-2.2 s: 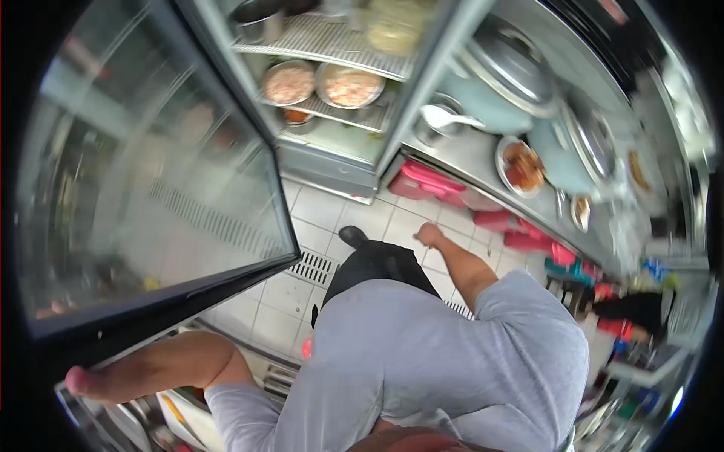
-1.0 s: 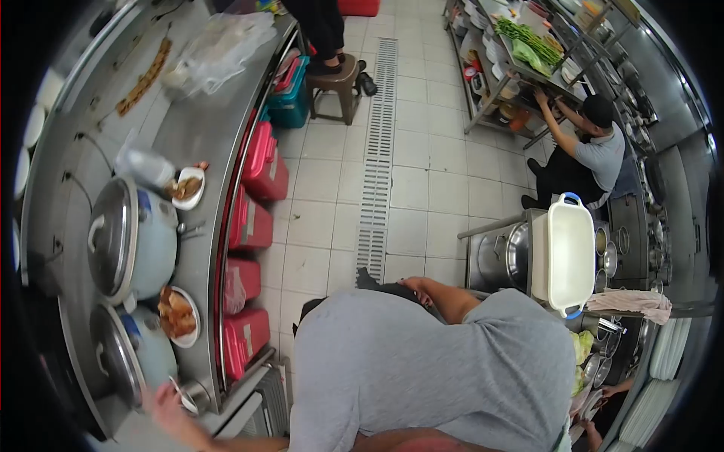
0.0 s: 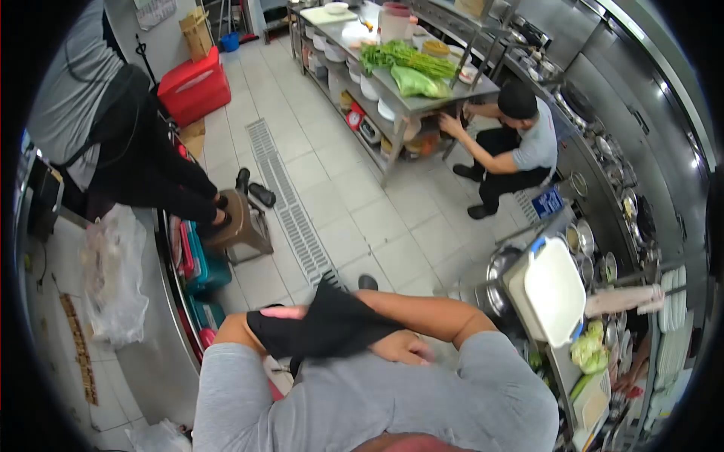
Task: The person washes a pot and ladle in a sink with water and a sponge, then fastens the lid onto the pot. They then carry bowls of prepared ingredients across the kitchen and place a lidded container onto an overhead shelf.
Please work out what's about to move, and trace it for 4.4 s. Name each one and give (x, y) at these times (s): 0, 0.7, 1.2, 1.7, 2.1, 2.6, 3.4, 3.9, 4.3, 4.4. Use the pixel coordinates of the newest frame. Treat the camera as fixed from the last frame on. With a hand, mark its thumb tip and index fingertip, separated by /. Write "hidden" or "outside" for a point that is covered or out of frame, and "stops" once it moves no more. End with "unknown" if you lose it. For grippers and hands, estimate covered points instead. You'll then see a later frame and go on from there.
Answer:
left hand: (421, 364)/(428, 364) (323, 106)/(333, 129) (302, 54)/(303, 54) (298, 38)/(297, 44) (298, 27)/(299, 33) (289, 19)/(292, 23) (293, 13)/(294, 19) (296, 13)/(296, 18) (306, 9)/(307, 14) (307, 8)/(309, 13)
right hand: (317, 334)/(286, 318) (316, 136)/(316, 123) (332, 54)/(338, 48) (376, 11)/(384, 18) (369, 6)/(372, 12) (387, 13)/(394, 20) (381, 21)/(380, 26) (393, 16)/(389, 20) stops

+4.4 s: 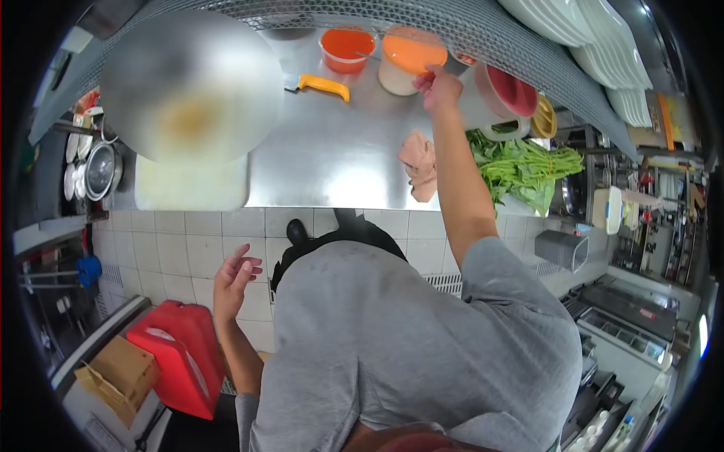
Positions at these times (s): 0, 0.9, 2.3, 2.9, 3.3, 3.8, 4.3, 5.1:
translucent container with orange lid: (409, 60) (529, 301) (595, 324) (619, 322) (621, 323) (636, 298) (640, 289) (654, 271)
left hand: (249, 262)/(248, 247) (505, 286)/(524, 274) (601, 315)/(596, 318) (623, 313)/(620, 315) (620, 295)/(621, 295) (620, 276)/(620, 274) (634, 261)/(632, 255) (630, 236)/(629, 235)
right hand: (428, 66)/(428, 69) (518, 338)/(525, 343) (595, 327)/(599, 332) (617, 324)/(617, 330) (619, 324)/(619, 330) (635, 300)/(635, 304) (639, 290)/(639, 294) (653, 272)/(654, 275)

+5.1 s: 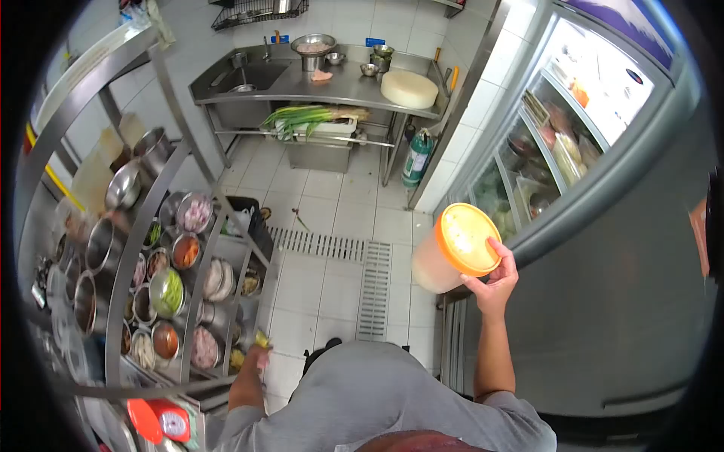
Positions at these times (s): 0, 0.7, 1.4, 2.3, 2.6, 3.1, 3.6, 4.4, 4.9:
translucent container with orange lid: (455, 247) (422, 36) outside outside hidden hidden hidden hidden hidden
left hand: (273, 346)/(270, 357) (290, 223)/(286, 232) (292, 124)/(293, 129) (299, 138)/(297, 142) (309, 90)/(302, 99) (350, 151)/(343, 167) (351, 252)/(343, 268) outside outside
right hand: (462, 275)/(491, 240) (428, 37)/(438, 30) outside outside (340, 20)/(333, 23) (343, 156)/(343, 156) (295, 220)/(294, 233) outside outside

